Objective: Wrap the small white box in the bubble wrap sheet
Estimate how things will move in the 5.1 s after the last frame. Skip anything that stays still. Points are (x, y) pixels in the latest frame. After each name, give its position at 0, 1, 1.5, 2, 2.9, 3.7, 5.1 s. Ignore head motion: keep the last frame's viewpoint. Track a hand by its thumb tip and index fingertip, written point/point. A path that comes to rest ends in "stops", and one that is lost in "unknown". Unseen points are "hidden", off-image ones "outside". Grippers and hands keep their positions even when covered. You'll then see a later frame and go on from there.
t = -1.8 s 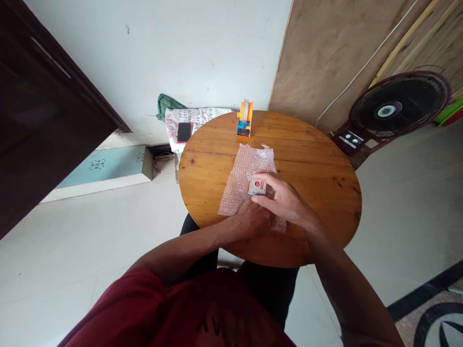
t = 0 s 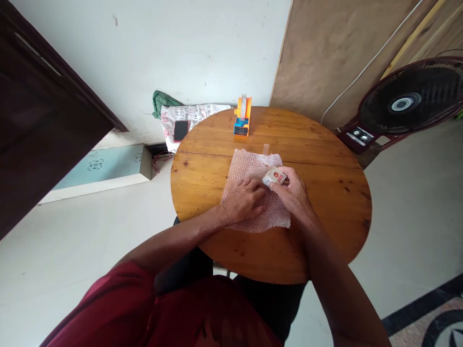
small white box: (274, 177) (312, 179) stops
left hand: (264, 205)/(265, 193) (267, 213)/(260, 190) (259, 202)/(261, 188) (265, 200)/(260, 184) (254, 193)/(248, 171) (263, 209)/(260, 181) (261, 207)/(261, 185)
right hand: (271, 183)/(274, 172) (316, 170)/(315, 161) (243, 197)/(240, 174) (265, 177)/(268, 166) (270, 179)/(274, 167) (271, 181)/(275, 169) (306, 183)/(318, 168)

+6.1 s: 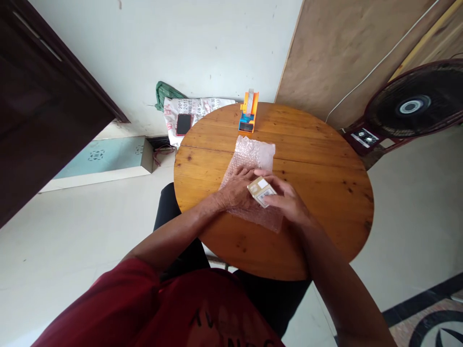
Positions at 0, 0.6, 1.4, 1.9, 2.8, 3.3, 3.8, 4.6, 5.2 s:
small white box: (261, 191) (261, 179) (255, 179) stops
left hand: (259, 202)/(265, 179) (253, 195)/(256, 162) (252, 195)/(256, 162) (252, 186)/(260, 171) (245, 185)/(258, 174) stops
right hand: (263, 197)/(258, 185) (259, 187)/(264, 168) (259, 188)/(258, 171) stops

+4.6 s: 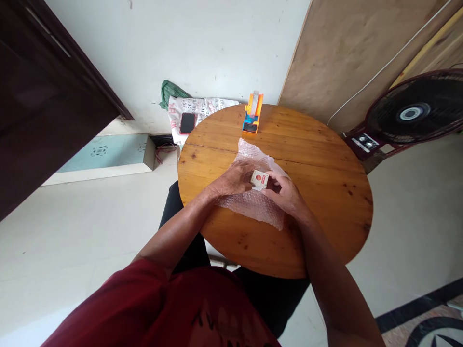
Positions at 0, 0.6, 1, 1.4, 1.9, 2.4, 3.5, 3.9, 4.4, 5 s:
pink bubble wrap sheet: (254, 186) (255, 185) (256, 187) (256, 185) (262, 179) (267, 172) (262, 176) (263, 177) (265, 176) (264, 173)
left hand: (249, 184)/(262, 175) (248, 184)/(262, 173) (246, 184)/(260, 160) (237, 221)/(247, 208) (250, 197)/(250, 197) (259, 174)/(256, 174) (261, 184)/(256, 185) (259, 183)/(259, 180) stops
right hand: (264, 190)/(262, 176) (263, 189)/(262, 175) (264, 189)/(263, 172) (270, 182)/(268, 172) (280, 174)/(275, 164) (275, 183)/(275, 173) (273, 187)/(277, 190) (274, 186)/(273, 181) (276, 182)/(273, 178) (260, 192)/(261, 189)

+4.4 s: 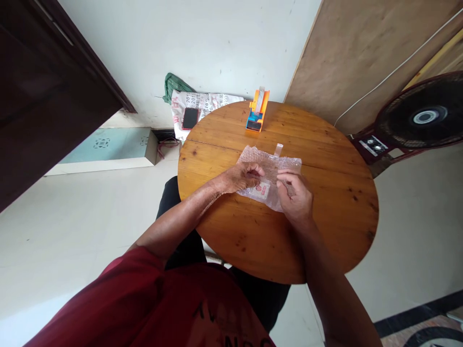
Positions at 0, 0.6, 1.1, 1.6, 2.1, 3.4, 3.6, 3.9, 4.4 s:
left hand: (260, 185)/(263, 178) (261, 185)/(263, 179) (245, 182)/(244, 178) (244, 183)/(229, 178) (249, 188)/(242, 188) (254, 185)/(254, 181) (256, 184)/(257, 184) (258, 186)/(261, 189) (254, 188)/(260, 191)
right hand: (278, 183)/(275, 179) (261, 194)/(261, 191) (259, 195)/(259, 190) (260, 194)/(260, 190) (260, 194)/(259, 190) (260, 194)/(257, 189) (260, 194)/(257, 189) (260, 194)/(257, 190) (261, 196)/(263, 178)

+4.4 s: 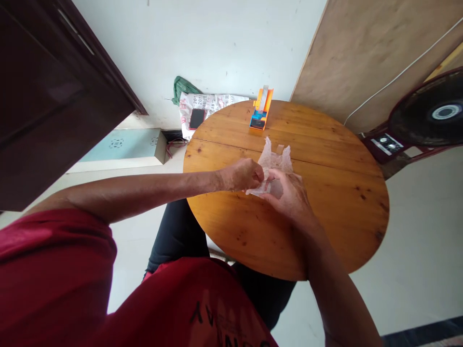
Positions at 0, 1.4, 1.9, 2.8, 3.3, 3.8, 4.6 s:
pink bubble wrap sheet: (272, 171) (275, 176) (274, 175) (266, 169) (265, 169) (265, 169) (263, 179)
left hand: (254, 184)/(260, 187) (263, 190)/(265, 189) (265, 190)/(266, 190) (262, 188)/(265, 187) (255, 186)/(260, 187) (260, 180)/(253, 182) (266, 199)/(252, 194)
right hand: (262, 192)/(264, 174) (281, 187)/(294, 171) (275, 187)/(281, 182) (265, 178)/(274, 165) (266, 181)/(271, 167) (262, 190)/(267, 168) (264, 203)/(265, 176)

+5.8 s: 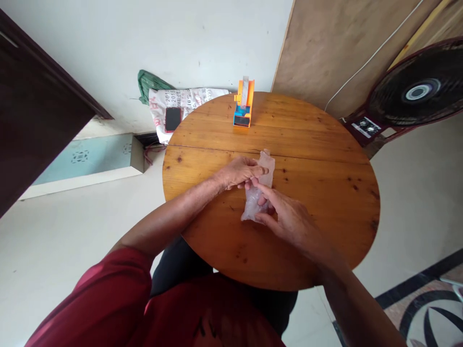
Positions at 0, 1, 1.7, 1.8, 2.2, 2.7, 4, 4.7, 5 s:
left hand: (274, 174)/(258, 179) (252, 182)/(245, 182) (253, 171)/(249, 177) (256, 174)/(252, 181) (266, 179)/(256, 182) (260, 183)/(252, 184) (259, 213)/(261, 213) (261, 213)/(256, 217) (261, 211)/(257, 216)
right hand: (263, 213)/(251, 189) (258, 209)/(252, 206) (257, 209)/(252, 204) (257, 209)/(251, 204) (258, 210)/(251, 204) (257, 209)/(251, 205) (283, 186)/(280, 186) (260, 163)/(268, 167) (263, 156)/(267, 161)

